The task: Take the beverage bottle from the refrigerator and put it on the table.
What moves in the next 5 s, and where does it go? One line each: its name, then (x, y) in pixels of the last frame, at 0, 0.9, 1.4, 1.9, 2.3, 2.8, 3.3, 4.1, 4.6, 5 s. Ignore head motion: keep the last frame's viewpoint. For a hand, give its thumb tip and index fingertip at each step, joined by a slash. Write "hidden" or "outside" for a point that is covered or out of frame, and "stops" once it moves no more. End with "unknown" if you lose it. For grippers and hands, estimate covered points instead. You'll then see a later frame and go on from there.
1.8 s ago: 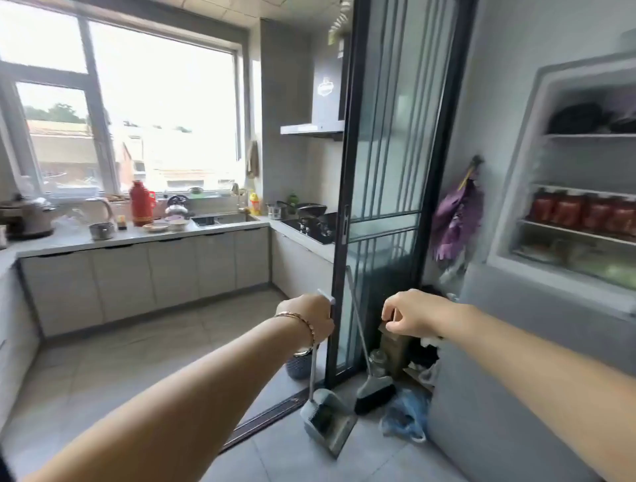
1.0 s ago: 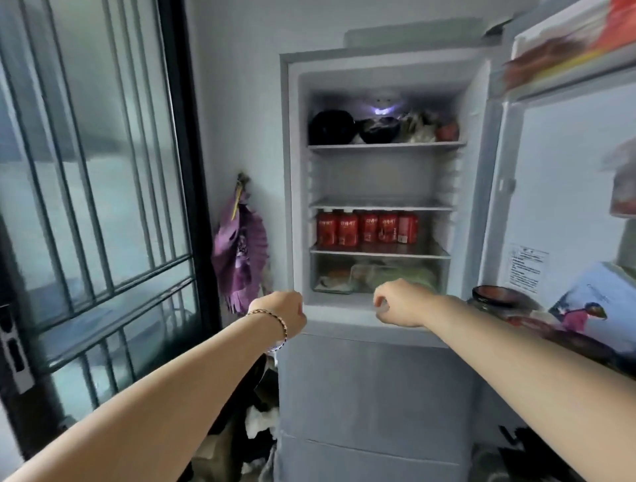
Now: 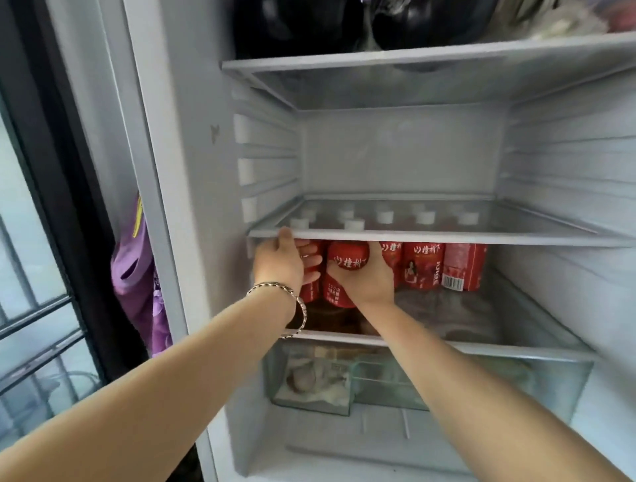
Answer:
red juice bottle with white cap: (346, 270) (311, 328) (285, 318) (283, 314) (301, 320) (314, 324) (326, 321) (325, 320) (322, 319) (315, 320)
red juice bottle with white cap: (307, 271) (307, 271) (307, 252) (361, 291) (367, 296) (378, 293) (404, 308) (402, 309) (399, 308) (395, 310)
red juice bottle with white cap: (463, 262) (463, 262) (463, 262) (463, 262) (463, 262) (463, 262) (464, 261) (485, 303) (485, 316) (470, 333)
left hand: (283, 225)/(308, 239) (335, 273)/(327, 268) (295, 254)/(284, 253) (311, 247)/(288, 256) (354, 282)/(320, 247) (383, 289)/(373, 260) (412, 279)/(381, 257) (395, 283)/(379, 260) (390, 281)/(377, 261) (405, 277)/(374, 262)
right hand: (328, 261)/(356, 239) (283, 338)/(320, 274) (283, 256)/(309, 236) (332, 289)/(369, 247) (337, 325)/(371, 260) (362, 327)/(381, 223) (442, 272)/(481, 254) (455, 293)/(510, 264) (470, 259)/(493, 268) (424, 280)/(440, 270)

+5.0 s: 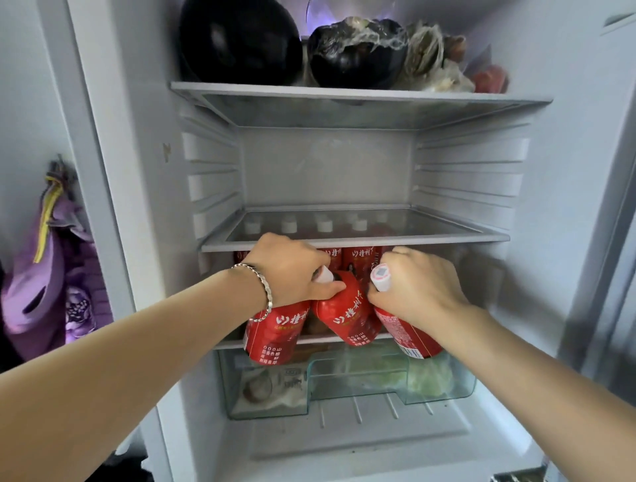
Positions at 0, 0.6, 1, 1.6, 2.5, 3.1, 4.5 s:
red juice bottle with white cap: (345, 308) outside hidden hidden hidden hidden hidden
red juice bottle with white cap: (405, 318) outside hidden hidden hidden hidden hidden
left hand: (352, 278)/(323, 267) outside unknown
right hand: (366, 279)/(378, 269) outside unknown

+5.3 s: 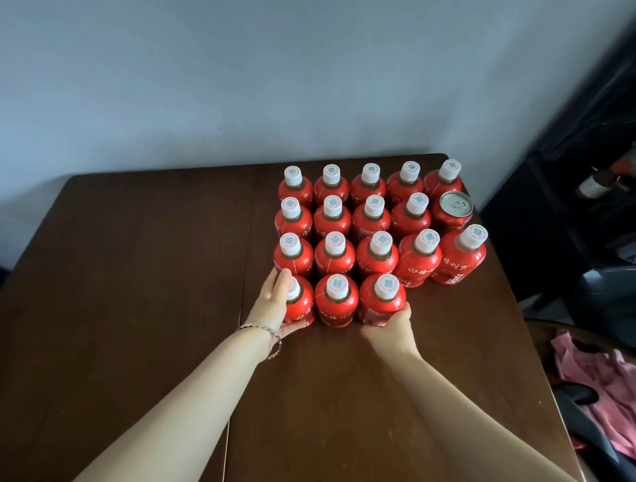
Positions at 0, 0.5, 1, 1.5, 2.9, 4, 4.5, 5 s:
red juice bottle with white cap: (296, 300) (295, 319) (250, 380) hidden hidden hidden hidden hidden
red juice bottle with white cap: (383, 299) (375, 311) (375, 311) hidden hidden hidden hidden hidden
left hand: (289, 268)/(287, 266) (310, 277)/(304, 265) outside unknown
right hand: (357, 333)/(394, 304) (403, 351)/(406, 362) outside unknown

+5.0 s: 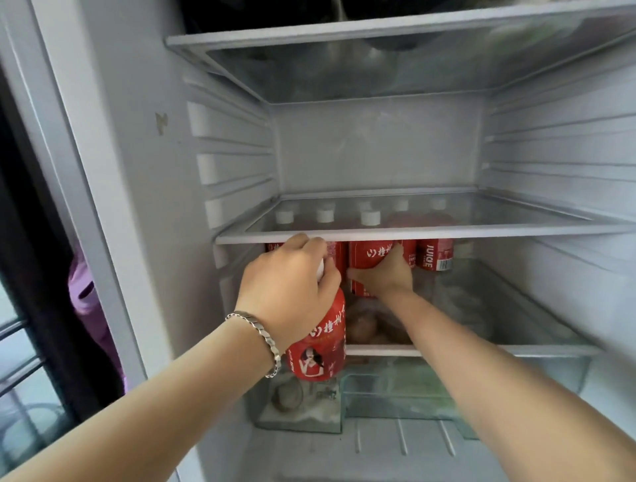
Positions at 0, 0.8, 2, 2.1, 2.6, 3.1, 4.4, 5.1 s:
red juice bottle with white cap: (318, 333) (316, 345) (254, 346) (251, 345) (251, 348) (251, 348) hidden hidden
red juice bottle with white cap: (371, 262) (382, 307) (341, 335) (339, 337) (339, 340) (339, 342) hidden hidden
red juice bottle with white cap: (331, 252) (331, 252) (329, 255) (330, 254) (429, 301) (438, 317) hidden hidden
left hand: (333, 248)/(320, 258) (393, 314)/(354, 269) (317, 300)/(296, 297) (315, 298)/(294, 297) (318, 298)/(294, 297) (318, 303)/(291, 304) unknown
right hand: (346, 271)/(385, 248) (355, 352)/(382, 270) (307, 262)/(341, 248) (310, 268)/(342, 252) (390, 319)/(435, 266) (417, 259)/(442, 279) unknown

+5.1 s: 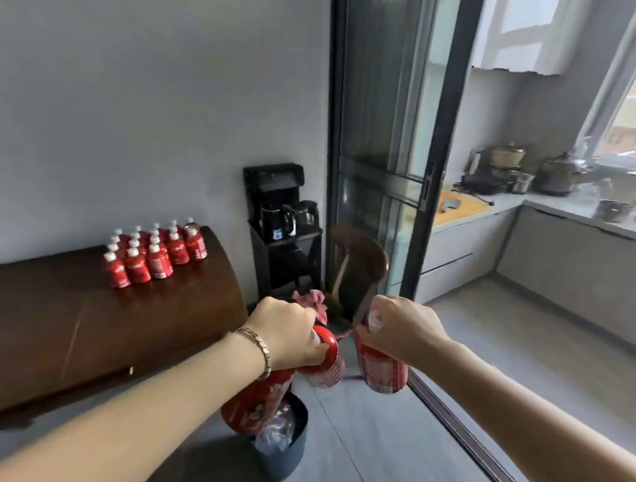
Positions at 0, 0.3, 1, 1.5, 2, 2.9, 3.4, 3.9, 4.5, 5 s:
red juice bottle with white cap: (256, 398) (170, 323) (119, 273) (108, 256) (118, 251) (125, 258) (99, 268) (99, 266) (104, 271) (93, 252)
red juice bottle with white cap: (322, 357) (223, 305) (153, 272) (143, 261) (150, 260) (189, 251) (189, 251) (189, 251) (187, 247) (168, 241)
red juice bottle with white cap: (382, 358) (266, 298) (193, 267) (171, 254) (163, 251) stops
left hand: (332, 336)/(307, 318) (228, 290)/(209, 286) (154, 265)/(141, 265) (141, 260)/(132, 266) (150, 256)/(140, 261) (136, 278)/(127, 268) (108, 275)/(91, 269) (116, 272)/(98, 270) (115, 274)/(84, 281) (111, 269)/(106, 252)
right hand: (352, 318)/(367, 309) (243, 278)/(257, 273) (181, 256)/(190, 254) (166, 246)/(173, 247) (149, 271)/(145, 257) (180, 261)/(202, 244) (135, 277)/(143, 281) (143, 278)/(142, 276) (178, 260)/(196, 256) (163, 263)/(168, 265)

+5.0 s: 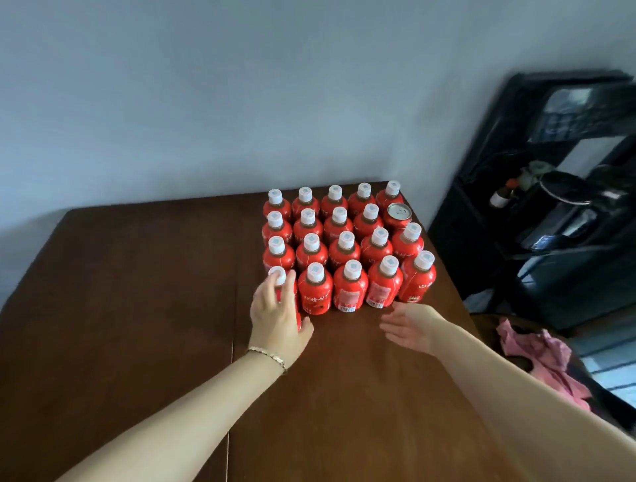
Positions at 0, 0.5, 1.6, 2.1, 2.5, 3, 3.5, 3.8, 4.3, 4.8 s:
red juice bottle with white cap: (288, 318) (271, 342) hidden hidden hidden hidden hidden hidden hidden hidden
left hand: (304, 322)/(293, 277) (620, 475)/(588, 448) unknown
right hand: (392, 320)/(389, 310) outside unknown

